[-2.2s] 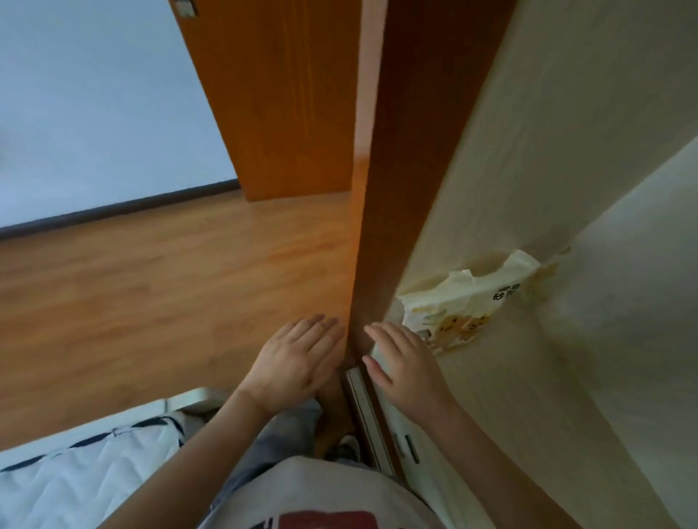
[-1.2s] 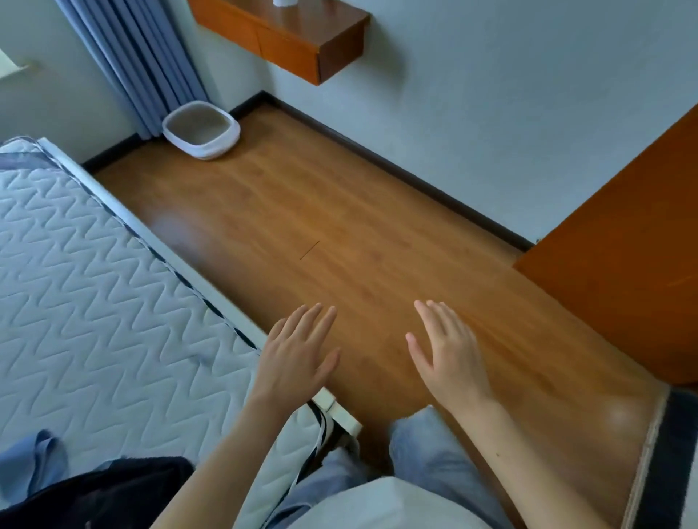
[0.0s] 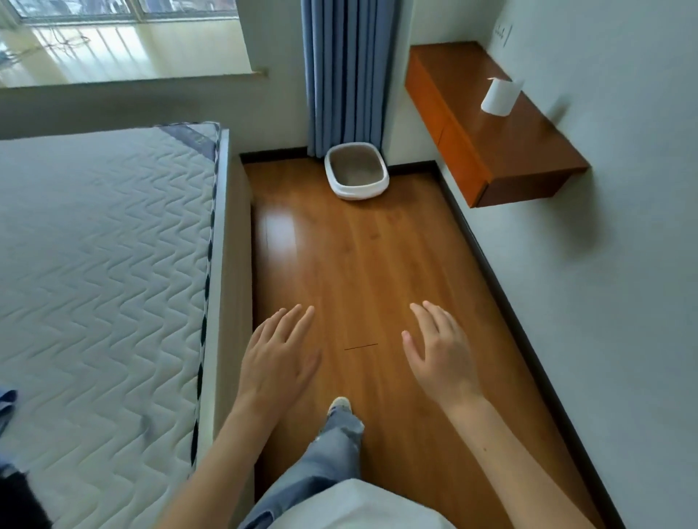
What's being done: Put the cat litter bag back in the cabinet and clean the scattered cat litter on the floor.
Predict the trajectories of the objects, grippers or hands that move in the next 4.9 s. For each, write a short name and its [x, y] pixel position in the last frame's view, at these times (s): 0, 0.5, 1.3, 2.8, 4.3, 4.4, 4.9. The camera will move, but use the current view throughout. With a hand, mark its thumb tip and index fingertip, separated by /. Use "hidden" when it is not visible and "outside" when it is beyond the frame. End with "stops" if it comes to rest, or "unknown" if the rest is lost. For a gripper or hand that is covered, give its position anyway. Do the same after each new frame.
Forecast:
left hand: [318, 344]/[311, 312] [342, 196]/[340, 179] [340, 95]/[334, 91] [327, 186]/[326, 185] [306, 183]/[306, 182] stops
right hand: [406, 334]/[412, 311] [400, 188]/[406, 179] [388, 94]/[390, 89] [341, 177]/[340, 176] [326, 169]/[321, 170] [324, 174]/[317, 174] [322, 186]/[317, 184]

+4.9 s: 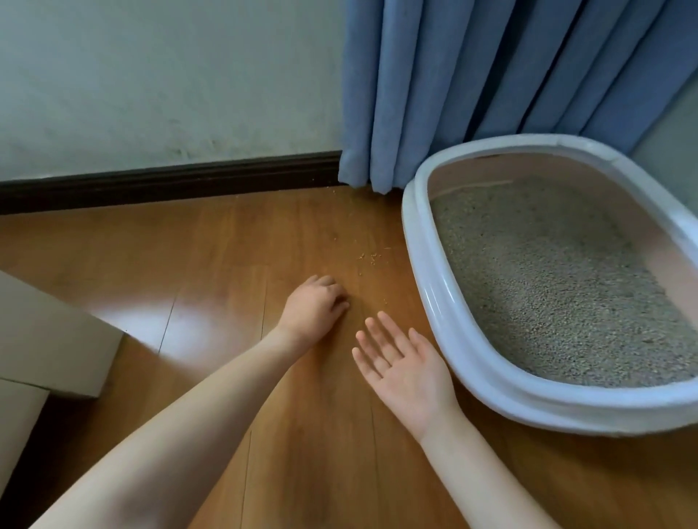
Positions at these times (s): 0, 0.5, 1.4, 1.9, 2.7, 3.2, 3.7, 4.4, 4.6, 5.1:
left hand: [346, 301]/[343, 297] [394, 331]/[392, 332] [381, 319]/[379, 311] [382, 304]/[378, 305] unknown
right hand: [403, 331]/[375, 317] [400, 328]/[374, 317] [419, 345]/[392, 334] [413, 343]/[386, 335] unknown

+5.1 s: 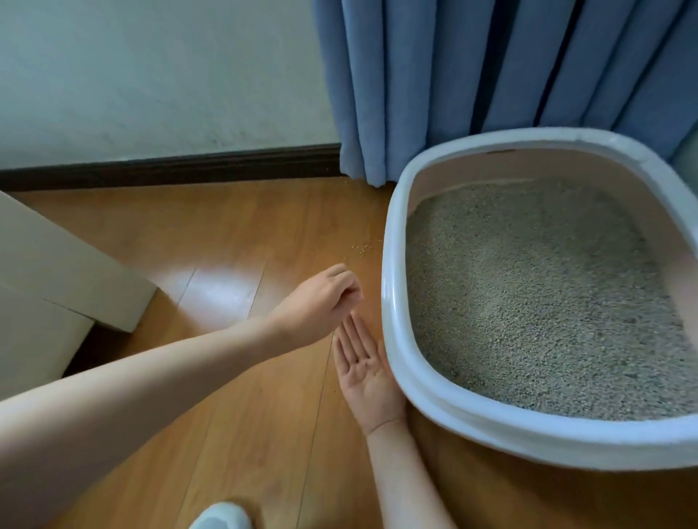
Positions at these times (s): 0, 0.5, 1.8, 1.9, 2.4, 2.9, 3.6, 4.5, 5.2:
gray cat litter granules: [365, 371] [375, 372] [360, 318] [357, 316] [345, 309] [349, 314] [346, 319] [350, 325] [352, 324]
left hand: [356, 289]/[350, 298] [339, 270]/[342, 260] [344, 231]/[342, 236] [337, 226]/[340, 233] [346, 261]/[348, 262] [353, 246]/[358, 239] [346, 258]/[346, 265] [347, 244]/[351, 241] [363, 238]/[362, 236]
right hand: [359, 331]/[345, 316] [382, 339]/[364, 328] [368, 298]/[345, 289] [368, 295]/[346, 285] [345, 281]/[337, 274] [357, 287]/[330, 281] [347, 281]/[334, 278] [344, 292]/[335, 284] [356, 289]/[331, 283]

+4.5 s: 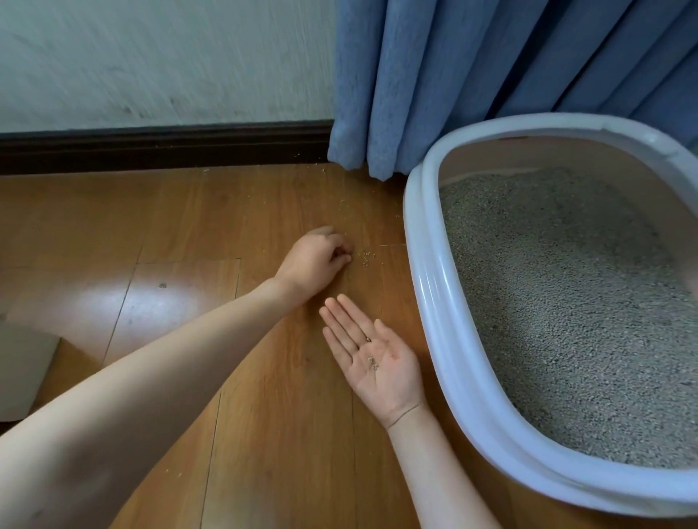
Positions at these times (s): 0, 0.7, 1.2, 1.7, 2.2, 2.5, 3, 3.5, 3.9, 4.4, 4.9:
gray cat litter granules: [372, 361] [374, 360] [375, 360] [375, 358] [379, 361] [376, 359] [377, 360] [379, 353] [378, 343] [381, 328] [379, 339]
left hand: [346, 253]/[349, 249] [366, 245]/[360, 241] [378, 243]/[374, 241] [382, 243]/[376, 239] [375, 301]/[372, 306] [354, 272]/[346, 238] [368, 262]/[372, 251] [370, 258]/[362, 261] [365, 281]/[367, 290] [370, 272]/[374, 261] [349, 246]/[347, 214]
right hand: [361, 321]/[339, 308] [374, 315]/[336, 308] [377, 316]/[336, 309] [376, 316]/[339, 309] [366, 325]/[345, 307] [365, 319]/[335, 312] [369, 317]/[336, 308] [379, 314]/[347, 299] [381, 304]/[357, 297] [383, 291]/[360, 283] [378, 301]/[346, 287]

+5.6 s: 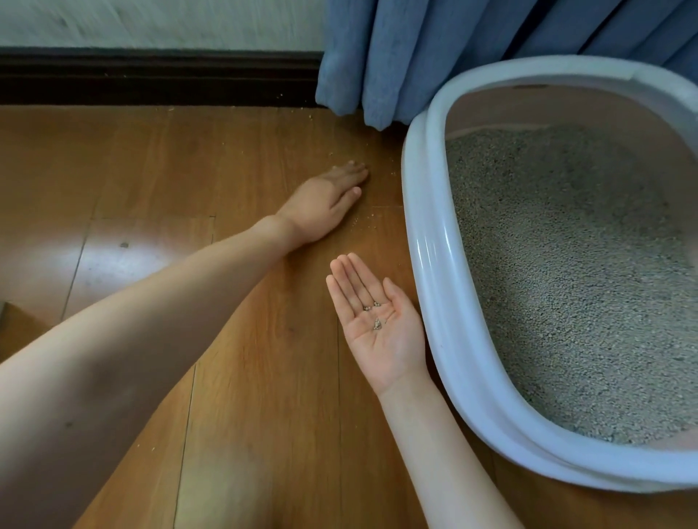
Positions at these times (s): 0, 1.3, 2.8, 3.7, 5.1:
gray cat litter granules: [375, 317] [394, 373] [402, 410] [401, 392] [393, 393]
left hand: [356, 188]/[365, 170] [388, 298]/[400, 290] [362, 306]/[363, 268] [359, 308]/[379, 328] [356, 287]/[359, 284]
right hand: [373, 278]/[340, 262] [392, 326]/[358, 315] [399, 361]/[365, 346] [398, 343]/[373, 344] [389, 347]/[356, 337]

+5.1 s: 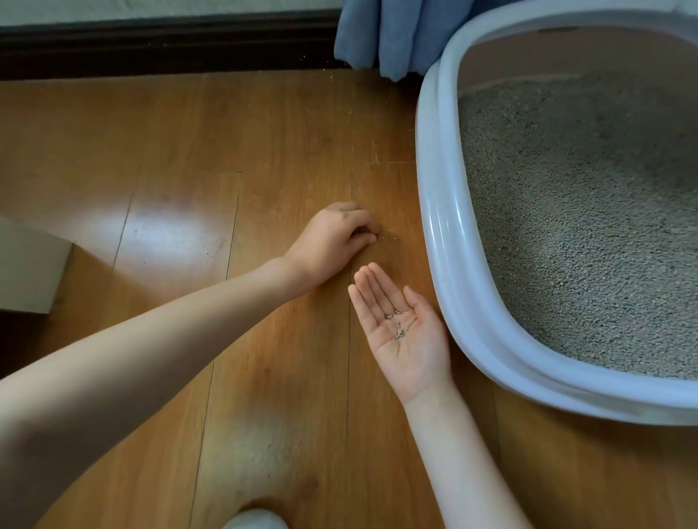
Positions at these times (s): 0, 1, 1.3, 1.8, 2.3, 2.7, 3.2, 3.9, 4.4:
left hand: [369, 236]/[373, 234] [387, 218]/[388, 220] [376, 221]/[391, 222] [374, 250]/[382, 227] [377, 231]/[374, 242] [380, 259]/[390, 270] [353, 237]/[358, 229] [369, 226]/[375, 214] [382, 243]/[379, 241]
right hand: [395, 286]/[364, 273] [395, 287]/[362, 273] [394, 287]/[363, 274] [394, 287]/[363, 275] [393, 288]/[364, 275] [396, 285]/[381, 281] [395, 288]/[361, 273] stops

